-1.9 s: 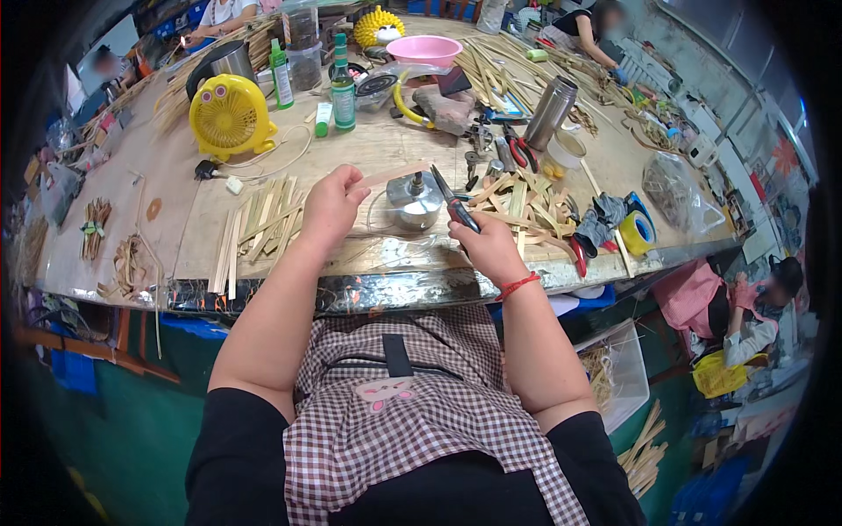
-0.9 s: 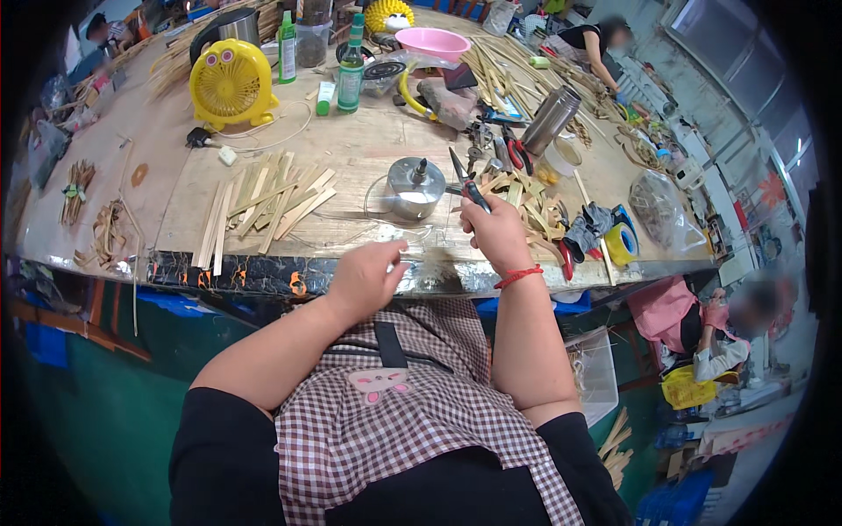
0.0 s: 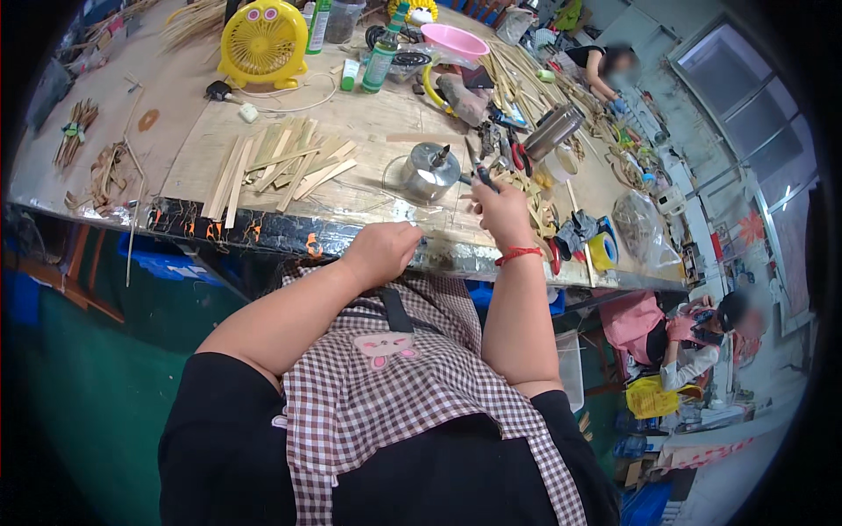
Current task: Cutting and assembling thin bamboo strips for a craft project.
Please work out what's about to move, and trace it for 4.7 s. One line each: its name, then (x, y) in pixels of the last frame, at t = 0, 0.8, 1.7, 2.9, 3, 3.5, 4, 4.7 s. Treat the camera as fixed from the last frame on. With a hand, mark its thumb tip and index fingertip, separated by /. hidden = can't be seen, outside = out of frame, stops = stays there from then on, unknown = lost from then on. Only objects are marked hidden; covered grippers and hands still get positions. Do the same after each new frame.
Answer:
left hand: (415, 245)/(414, 239) (414, 247)/(415, 242) (414, 247)/(412, 242) (398, 149)/(400, 149) (406, 148)/(404, 149) (396, 143)/(394, 141) (398, 139)/(396, 142) (406, 141)/(406, 136)

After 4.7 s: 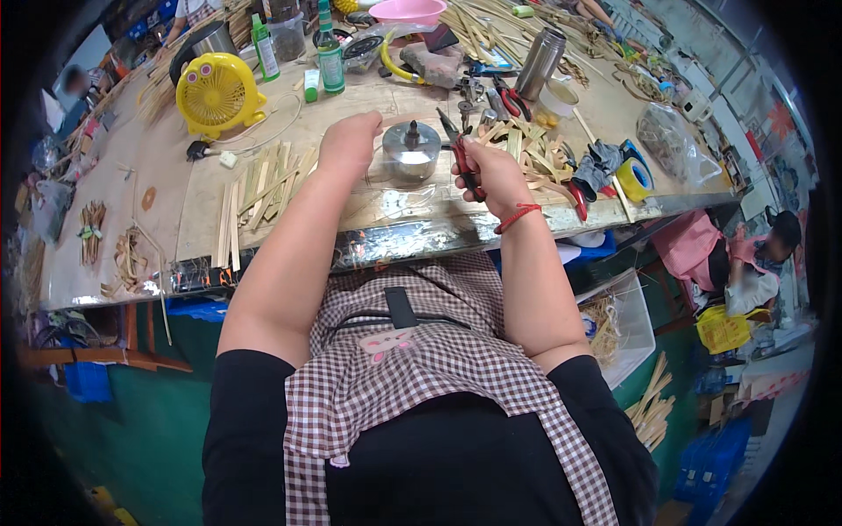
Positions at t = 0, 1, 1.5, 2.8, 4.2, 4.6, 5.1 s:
red and black needle-nose pliers: (460, 149) (452, 152) (445, 152) (439, 153) (501, 179) (494, 178) (500, 181)
thin tan bamboo strip: (396, 121) (396, 114) (394, 114) (392, 125) (389, 209) (404, 206) (409, 207)
left hand: (379, 129)/(377, 125) (379, 128)/(374, 129) (379, 126)/(373, 124) (381, 137)/(376, 135) (369, 213)/(366, 212) (384, 214)/(382, 213) (404, 214)/(397, 219)
right hand: (467, 139)/(459, 158) (475, 145)/(470, 170) (466, 149)/(463, 172) (459, 152)/(456, 176) (500, 187)/(488, 188) (493, 189)/(484, 196) (500, 189)/(494, 200)

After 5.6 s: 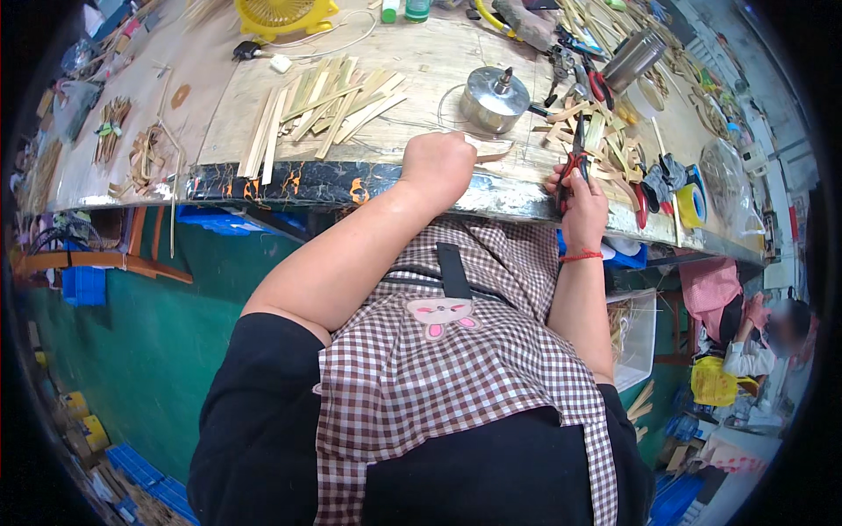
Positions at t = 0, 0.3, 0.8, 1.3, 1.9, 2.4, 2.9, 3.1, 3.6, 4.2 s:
red and black needle-nose pliers: (576, 159) (568, 156) (556, 158) (565, 150) (561, 148) (567, 159) (572, 153) (565, 148) (558, 181) (565, 195)
thin tan bamboo strip: (488, 155) (481, 155) (475, 155) (480, 143) (475, 148) (482, 152) (500, 153) (496, 155) (494, 154) (509, 150)
left hand: (468, 162)/(460, 163) (463, 161)/(451, 163) (451, 161)/(440, 162) (452, 151)/(441, 148) (452, 152)/(442, 152) (458, 155)/(447, 157) (471, 160)/(470, 160) (469, 161)/(468, 162) (464, 159)/(460, 158) (476, 164)/(472, 156)
right hand: (574, 170)/(565, 177) (566, 167)/(556, 167) (548, 169)/(538, 172) (558, 163)/(545, 166) (554, 165)/(542, 165) (562, 171)/(551, 167) (571, 162)/(559, 152) (561, 162)/(552, 155) (554, 198)/(546, 195) (567, 228)/(550, 221)

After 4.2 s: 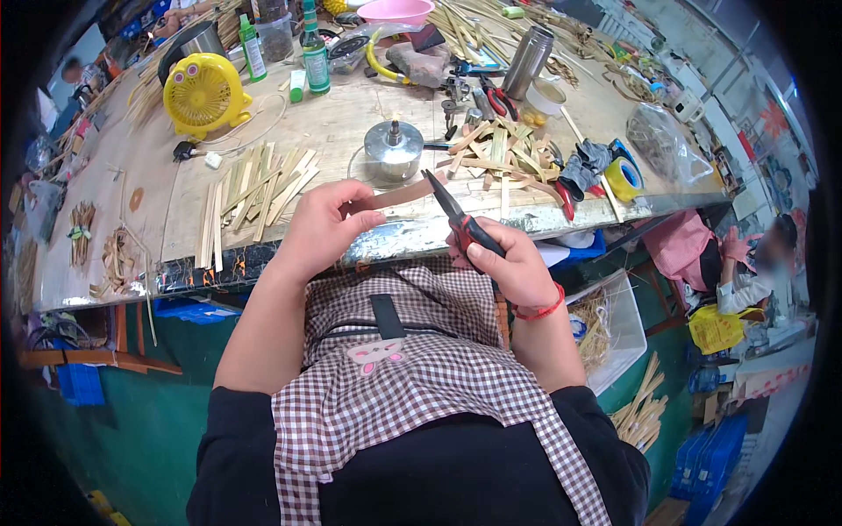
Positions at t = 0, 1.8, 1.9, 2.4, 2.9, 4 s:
red and black needle-nose pliers: (459, 220) (487, 188) (489, 188) (486, 186) (478, 196) hidden
right hand: (468, 249)/(454, 247) (486, 200)/(477, 204) (485, 202)/(478, 206) (486, 199)/(477, 200) (472, 210)/(465, 209) unknown

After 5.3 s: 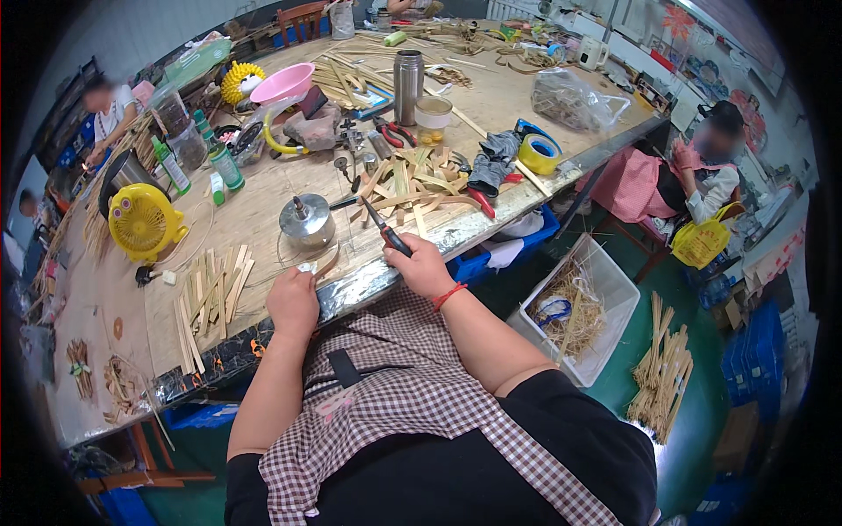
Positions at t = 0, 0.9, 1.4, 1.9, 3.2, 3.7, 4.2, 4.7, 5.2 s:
red and black needle-nose pliers: (387, 233) (386, 232) (385, 232) (358, 263) (400, 220) (399, 223) (393, 225) stops
thin tan bamboo strip: (326, 263) (326, 265) (325, 262) (308, 224) hidden hidden hidden hidden hidden
thin pale greenish bamboo strip: hidden hidden hidden hidden (236, 276) (243, 254) (282, 193) stops
left hand: (311, 280)/(309, 281) (311, 280)/(309, 281) (310, 279)/(308, 279) (309, 261)/(313, 257) (236, 298)/(230, 296) (230, 270)/(232, 268) (278, 210)/(269, 204) stops
right hand: (386, 253)/(393, 255) (387, 253)/(393, 256) (386, 254)/(392, 256) (369, 288)/(365, 278) (397, 238)/(398, 243) (395, 241)/(398, 244) (391, 245)/(394, 247) stops

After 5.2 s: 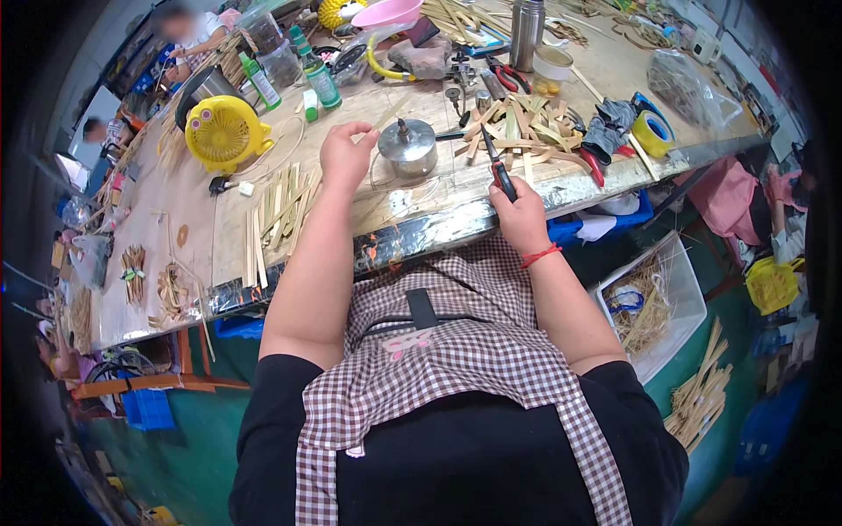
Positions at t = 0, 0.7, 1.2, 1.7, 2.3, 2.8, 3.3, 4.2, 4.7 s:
left hand: (375, 133)/(367, 130) (370, 147)/(364, 142) (380, 131)/(373, 126) (379, 138)/(370, 134) (372, 152)/(366, 148) (384, 135)/(377, 131) (376, 152)/(367, 147) (382, 135)/(375, 131) (380, 141)/(371, 137)

